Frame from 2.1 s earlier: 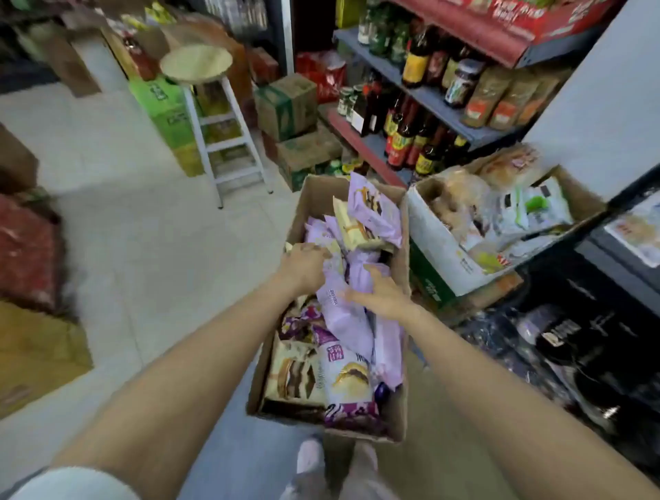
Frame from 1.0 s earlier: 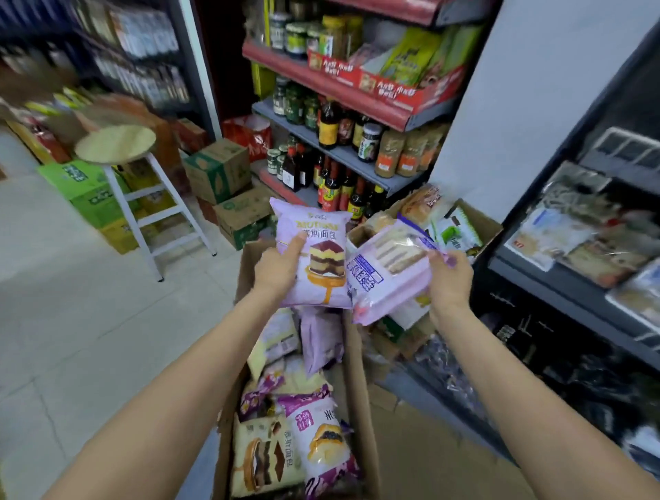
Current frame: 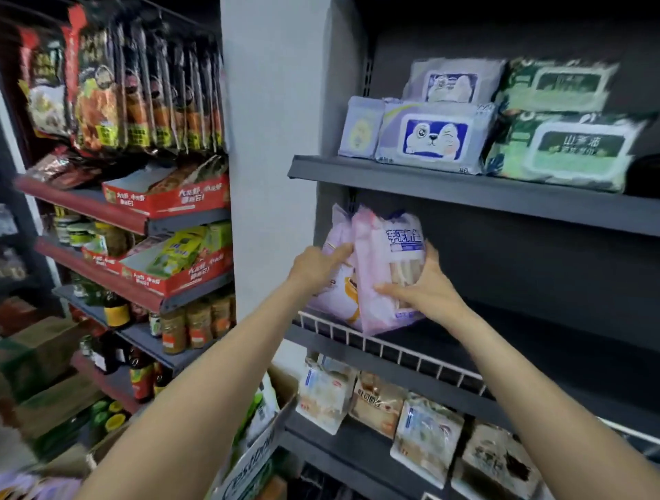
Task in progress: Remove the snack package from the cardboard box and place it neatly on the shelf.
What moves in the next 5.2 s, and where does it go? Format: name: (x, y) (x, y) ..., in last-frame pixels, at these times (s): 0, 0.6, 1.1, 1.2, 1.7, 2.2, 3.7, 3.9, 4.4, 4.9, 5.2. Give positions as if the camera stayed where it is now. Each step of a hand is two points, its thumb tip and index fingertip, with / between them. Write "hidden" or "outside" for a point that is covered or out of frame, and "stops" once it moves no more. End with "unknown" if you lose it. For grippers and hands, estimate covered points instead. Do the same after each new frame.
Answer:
lavender mousse bread packet: (339, 273) (356, 242) (359, 246) (359, 247) (360, 245) (360, 244) (361, 247) (361, 247) (359, 248) (360, 246) (354, 238)
pink and blue taro cake packet: (390, 270) (411, 242) (415, 239) (407, 245) (408, 247) (420, 263) (410, 252) (407, 251) (401, 260) (400, 256) (410, 254)
left hand: (347, 241)/(334, 268) (345, 231)/(342, 231) (359, 261)/(372, 232) (354, 258)/(371, 231) (360, 252)/(370, 230) (326, 282)/(323, 279) (371, 257)/(378, 223) (371, 263)/(381, 225) (367, 260)/(377, 225) (362, 248)/(369, 229) (345, 260)/(343, 255)
right hand: (372, 287)/(417, 242) (393, 247)/(445, 215) (392, 248)/(439, 220) (387, 250)/(428, 227) (395, 258)/(400, 221) (364, 279)/(361, 254) (418, 256)/(423, 220) (394, 255)/(403, 216) (389, 251)/(392, 222) (388, 248)/(393, 215) (366, 257)/(361, 248)

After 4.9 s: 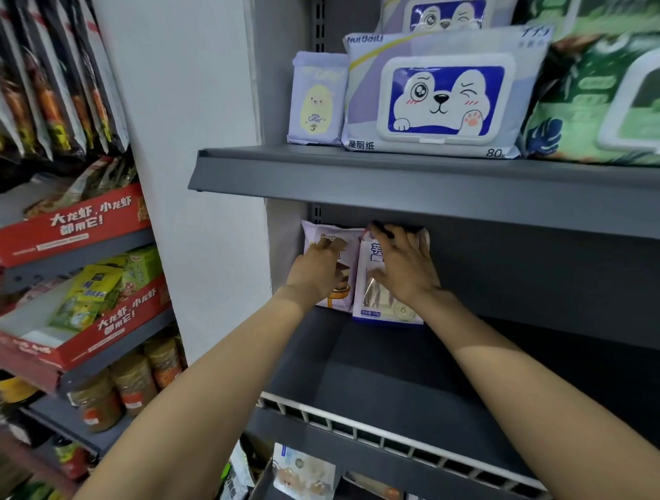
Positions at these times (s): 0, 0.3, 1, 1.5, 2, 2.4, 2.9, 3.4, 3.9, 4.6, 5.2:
lavender mousse bread packet: (334, 265) (328, 240) stops
pink and blue taro cake packet: (390, 274) (400, 299) (400, 299) (400, 299) (400, 299) (400, 299) (400, 299) (400, 299) (400, 299) (400, 299) (406, 286)
yellow mousse bread packet: hidden hidden hidden outside outside outside outside (229, 282) (243, 258) (359, 290) (479, 309)
lavender mousse bread packet: hidden hidden outside outside outside outside outside (340, 289) (314, 284) (318, 274) (318, 274)
left hand: (337, 268)/(344, 240) (315, 295)/(312, 286) outside outside outside outside outside (239, 303)/(197, 280) (253, 281)/(220, 261) (366, 351)/(355, 298) (453, 285)/(411, 252)
right hand: (372, 266)/(375, 220) (345, 291)/(335, 276) outside outside outside outside outside/(2, 463) (341, 259)/(366, 255) (336, 266)/(358, 224) (384, 260)/(385, 256) (496, 311)/(571, 220)

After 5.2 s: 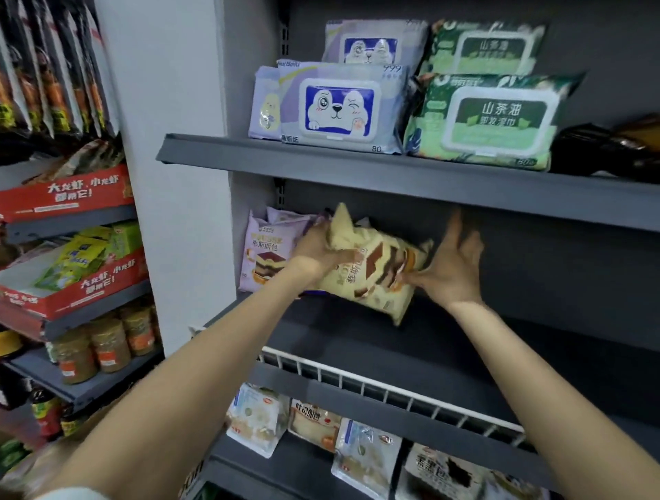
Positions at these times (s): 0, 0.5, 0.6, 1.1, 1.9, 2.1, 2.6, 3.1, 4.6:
pink and blue taro cake packet: (329, 257) (343, 254) (342, 253) (344, 251) hidden hidden hidden hidden (340, 256)
yellow mousse bread packet: (371, 266) (408, 252) (402, 267) (396, 270) hidden hidden hidden hidden (395, 275)
lavender mousse bread packet: outside outside outside outside outside outside outside outside (234, 232)
yellow mousse bread packet: hidden hidden hidden hidden hidden hidden outside outside (168, 310)
left hand: (365, 254)/(341, 230) (344, 259)/(350, 222) (345, 265)/(355, 227) (348, 258)/(356, 231) outside outside outside outside (172, 255)/(173, 259)
right hand: (396, 275)/(454, 207) (403, 245)/(429, 242) (396, 262)/(420, 258) (384, 264)/(409, 225) outside outside outside outside (239, 234)/(299, 233)

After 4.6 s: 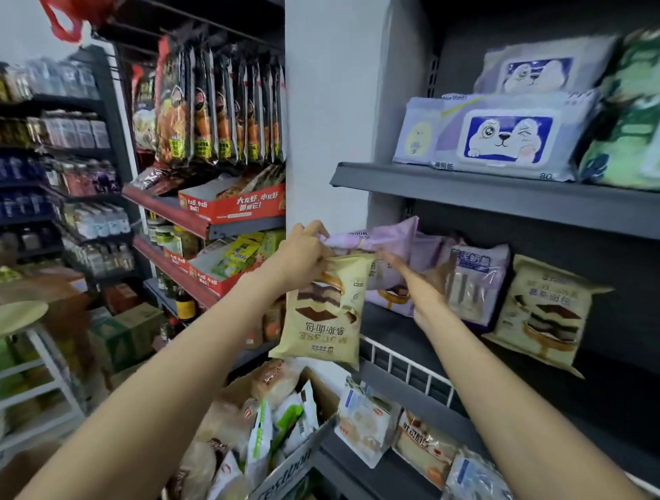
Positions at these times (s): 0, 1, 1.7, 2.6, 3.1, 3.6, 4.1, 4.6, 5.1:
lavender mousse bread packet: (379, 247) (390, 273) (384, 277) stops
yellow mousse bread packet: (325, 307) (351, 285) (550, 296) (518, 347) stops
left hand: (327, 262)/(325, 265) (327, 242)/(323, 257) (497, 285)/(466, 238) (412, 297)/(413, 288) outside outside outside outside outside
right hand: (383, 250)/(432, 253) (402, 253)/(416, 233) (559, 266)/(571, 239) (447, 305)/(434, 295) outside outside outside outside outside

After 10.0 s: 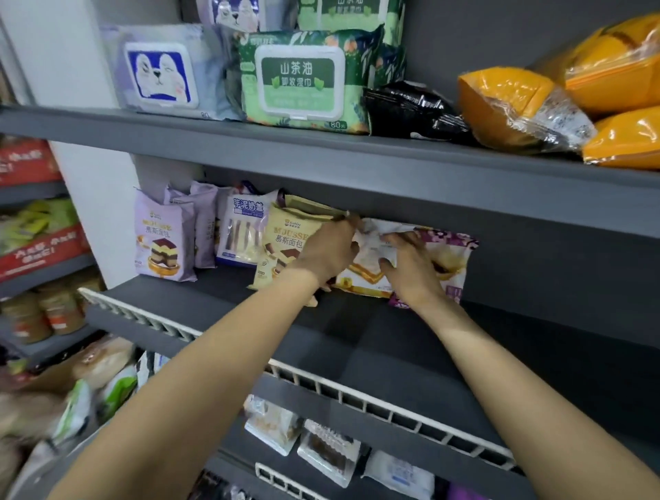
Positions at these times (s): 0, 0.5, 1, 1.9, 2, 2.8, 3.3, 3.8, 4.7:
yellow mousse bread packet: hidden outside outside outside outside (35, 265) (275, 259) (275, 265) (269, 262)
magenta and white purple-rice bread packet: hidden outside outside outside outside (74, 323) (347, 282) (358, 276) (428, 285)
left hand: (352, 239)/(358, 226) outside outside outside outside (74, 282)/(51, 268) (281, 247)/(260, 240) (281, 261)/(249, 213) (367, 297)/(387, 259)
right hand: (382, 258)/(382, 230) outside outside outside outside (81, 349)/(142, 311) (331, 259)/(395, 218) (347, 253)/(400, 217) (406, 289)/(442, 245)

